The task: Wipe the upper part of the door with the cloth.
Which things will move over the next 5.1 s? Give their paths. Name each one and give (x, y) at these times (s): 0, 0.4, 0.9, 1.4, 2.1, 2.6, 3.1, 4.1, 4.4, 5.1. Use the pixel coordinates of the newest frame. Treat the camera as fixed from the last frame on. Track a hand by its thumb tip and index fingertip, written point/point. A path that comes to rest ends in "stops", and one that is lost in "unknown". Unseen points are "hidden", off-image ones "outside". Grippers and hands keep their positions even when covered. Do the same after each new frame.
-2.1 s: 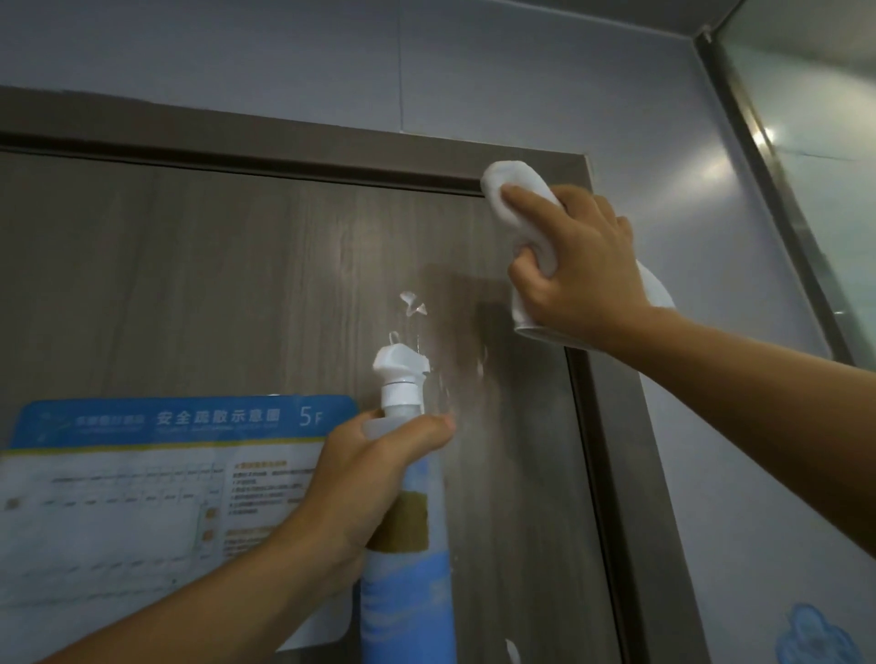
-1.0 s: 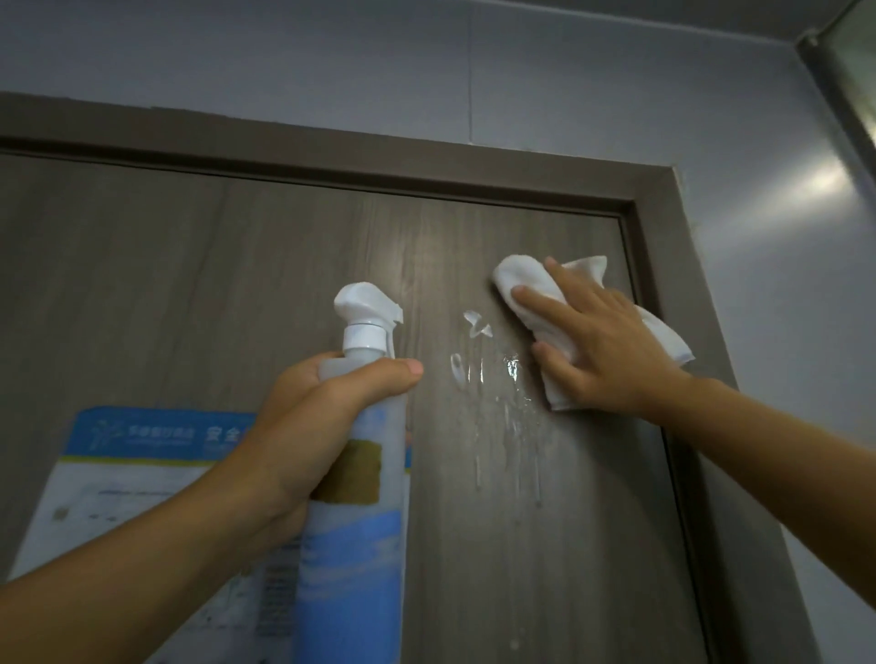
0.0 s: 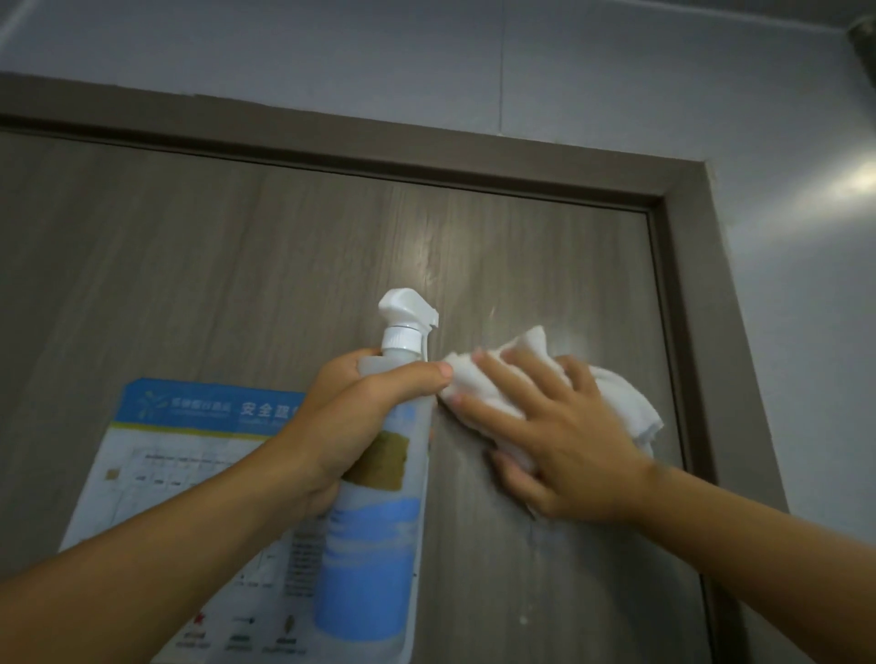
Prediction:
spray bottle with blue label: (381, 476) (345, 457) (381, 451) (368, 451) (364, 455) (371, 460) (370, 464) (368, 548) (365, 549) (364, 531)
white cloth: (547, 404) (579, 302) (551, 406) (566, 288) (592, 353) (564, 324) (586, 354) (601, 375) (565, 395) (569, 274)
left hand: (452, 372)/(440, 388) (429, 362)/(397, 374) (455, 359)/(432, 376) (425, 374)/(414, 384) (409, 372)/(401, 382) (432, 378)/(406, 380) (427, 382)/(406, 391) (417, 464)/(401, 451) (414, 463)/(402, 448) (416, 456)/(409, 442)
right hand: (495, 454)/(462, 385) (524, 290)/(534, 244) (504, 458)/(471, 388) (519, 265)/(538, 233) (538, 346)/(547, 285) (509, 333)/(524, 268) (534, 355)/(540, 290) (546, 379)/(549, 316) (505, 405)/(505, 347) (518, 259)/(539, 214)

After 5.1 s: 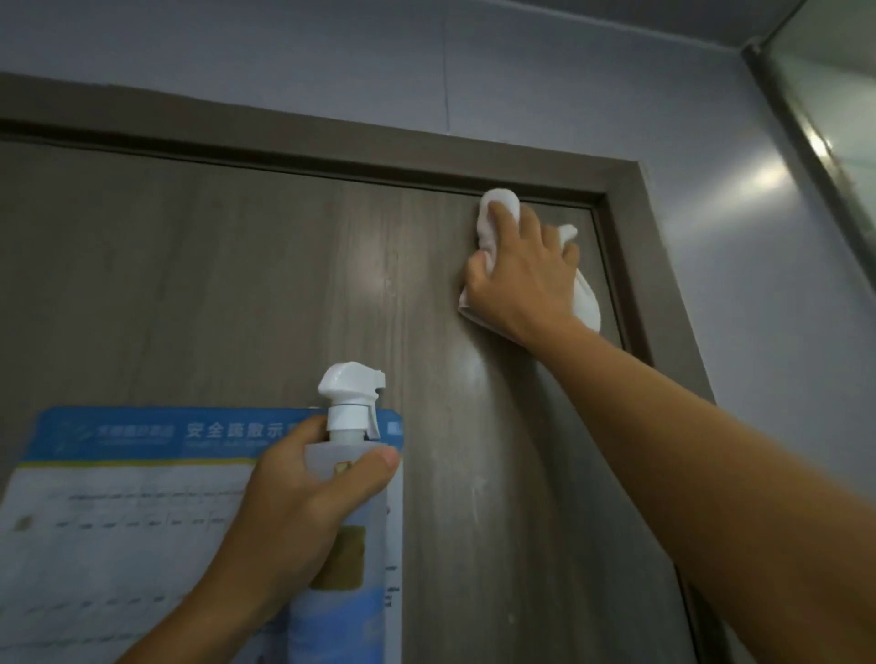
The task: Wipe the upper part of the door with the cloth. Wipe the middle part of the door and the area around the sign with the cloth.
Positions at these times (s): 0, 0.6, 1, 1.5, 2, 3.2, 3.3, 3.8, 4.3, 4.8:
spray bottle with blue label: (342, 548) (342, 560) (348, 557) (348, 546) (347, 547) outside outside outside outside outside
white cloth: (527, 267) (465, 265) (551, 500) (555, 362) (566, 446) (572, 435) (575, 441) (578, 447) (624, 615) outside
left hand: (394, 460)/(383, 447) (392, 452)/(372, 452) (392, 449)/(367, 452) (394, 451)/(369, 456) (397, 457)/(371, 458) outside outside outside (382, 663)/(374, 635) outside/(376, 643)
right hand: (477, 255)/(494, 209) (424, 282)/(407, 235) (509, 547)/(476, 469) (507, 366)/(505, 309) (530, 474)/(499, 404) (528, 451)/(517, 382) (530, 458)/(518, 389) (533, 467)/(522, 395) (570, 655)/(556, 553) outside/(475, 642)

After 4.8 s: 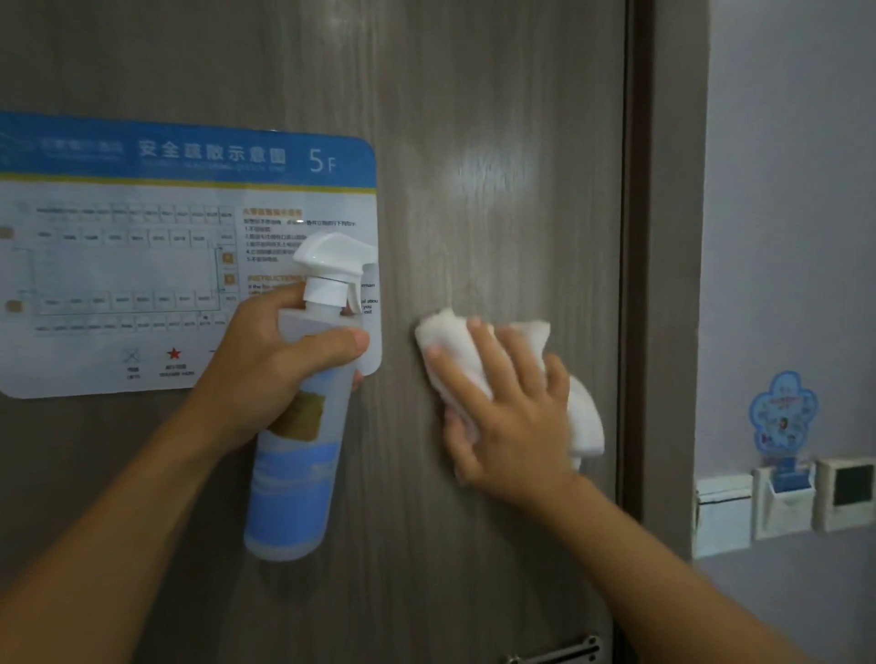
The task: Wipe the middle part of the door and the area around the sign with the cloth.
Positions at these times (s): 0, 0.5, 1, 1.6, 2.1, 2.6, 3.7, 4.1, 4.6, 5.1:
spray bottle with blue label: (305, 408) (317, 404) (318, 406) stops
white cloth: (506, 387) (501, 416) (542, 251) (567, 343) (580, 422) (557, 265) (558, 288) (506, 197) (512, 305) (518, 410)
left hand: (361, 335)/(358, 323) (372, 334)/(368, 320) (368, 335)/(362, 317) (374, 339)/(369, 312) (377, 336)/(374, 317) (372, 334)/(370, 314) (375, 333)/(368, 314) (371, 329)/(367, 317) (373, 334)/(368, 304) (374, 338)/(366, 308)
right hand: (448, 407)/(443, 338) (452, 458)/(428, 396) (478, 261)/(493, 182) (510, 356)/(519, 285) (511, 451)/(533, 374) (511, 242)/(549, 184) (509, 303)/(533, 224) (452, 195)/(487, 123) (467, 325)/(466, 252) (459, 441)/(464, 367)

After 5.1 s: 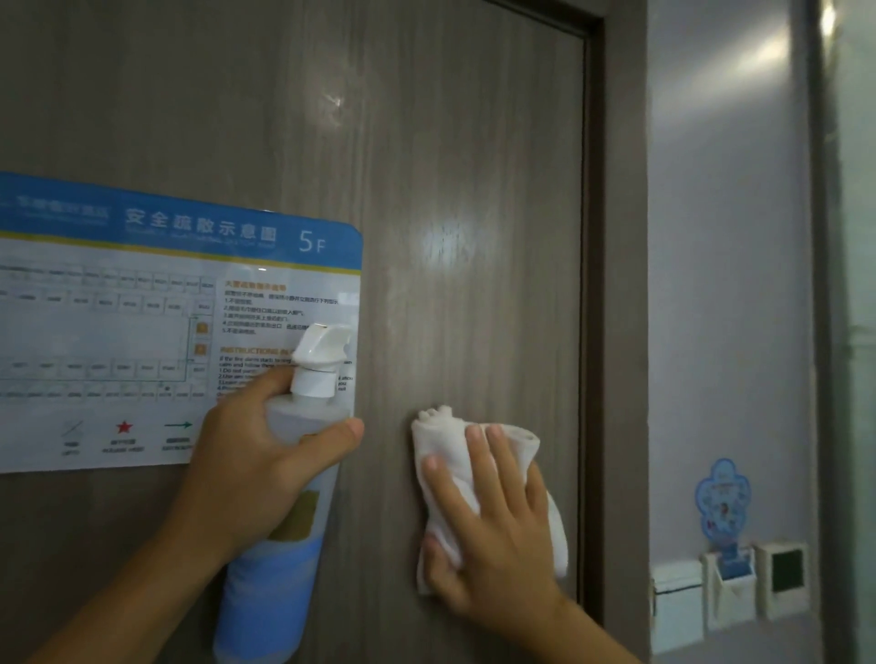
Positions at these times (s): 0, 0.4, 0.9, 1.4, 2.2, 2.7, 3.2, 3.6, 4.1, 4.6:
spray bottle with blue label: (290, 500) (286, 503) (282, 507) (291, 501) (288, 499) outside outside outside outside outside
white cloth: (486, 496) (512, 333) (515, 543) (479, 364) (467, 428) (456, 549) (451, 568) (453, 568) (405, 571) (163, 612)
left hand: (352, 426)/(344, 390) (352, 423)/(341, 393) (351, 422)/(339, 397) (354, 416)/(342, 398) (344, 417)/(329, 396) outside outside/(182, 644) outside/(163, 647) (44, 648)/(37, 606) outside
right hand: (424, 528)/(434, 449) (466, 324)/(497, 266) (465, 561)/(471, 491) (420, 374)/(443, 308) (408, 442)/(413, 376) (399, 574)/(409, 505) (384, 577)/(410, 506) (383, 581)/(408, 506) (344, 556)/(384, 486) (95, 623)/(105, 533)

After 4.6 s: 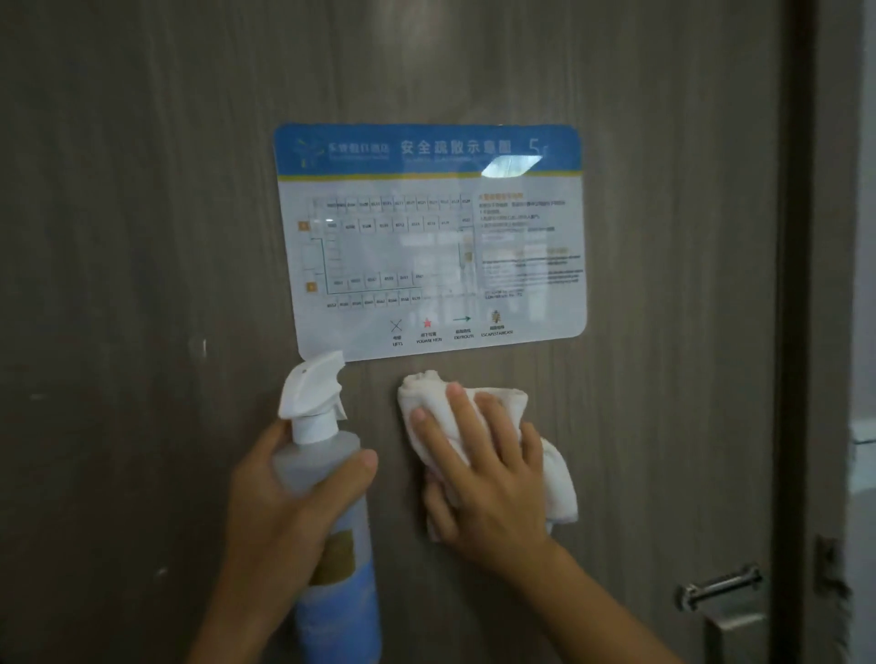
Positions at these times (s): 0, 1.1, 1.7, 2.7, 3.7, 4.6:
spray bottle with blue label: (328, 527) (351, 539) (331, 548) (236, 598) (85, 653) (134, 392)
white cloth: (483, 452) (555, 427) (568, 416) (517, 437) (372, 464) (368, 259)
left hand: (368, 466)/(346, 419) (383, 478)/(357, 438) (391, 488)/(350, 455) (289, 535)/(258, 486) (148, 563)/(110, 516) (182, 291)/(160, 289)
right hand: (434, 462)/(429, 401) (493, 437)/(520, 361) (534, 425)/(549, 356) (463, 433)/(518, 363) (306, 489)/(319, 403) (320, 255)/(326, 164)

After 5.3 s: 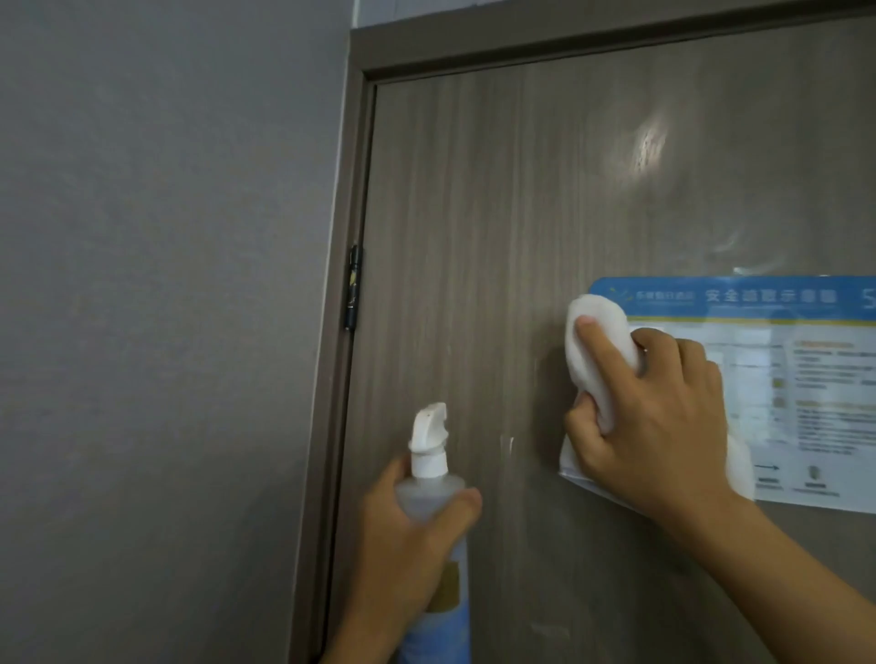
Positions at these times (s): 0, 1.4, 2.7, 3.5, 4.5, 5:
spray bottle with blue label: (434, 555) (372, 580) (280, 611) (295, 591) (295, 657) outside
white cloth: (634, 407) (543, 386) (455, 493) (460, 502) (491, 451) (496, 541)
left hand: (477, 497)/(455, 482) (420, 507)/(407, 486) (336, 556)/(331, 505) (346, 571)/(337, 517) (349, 585)/(345, 548) (378, 618)/(362, 581)
right hand: (590, 394)/(597, 323) (495, 398)/(498, 326) (403, 537)/(378, 467) (414, 539)/(390, 466) (452, 458)/(441, 391) (453, 585)/(425, 508)

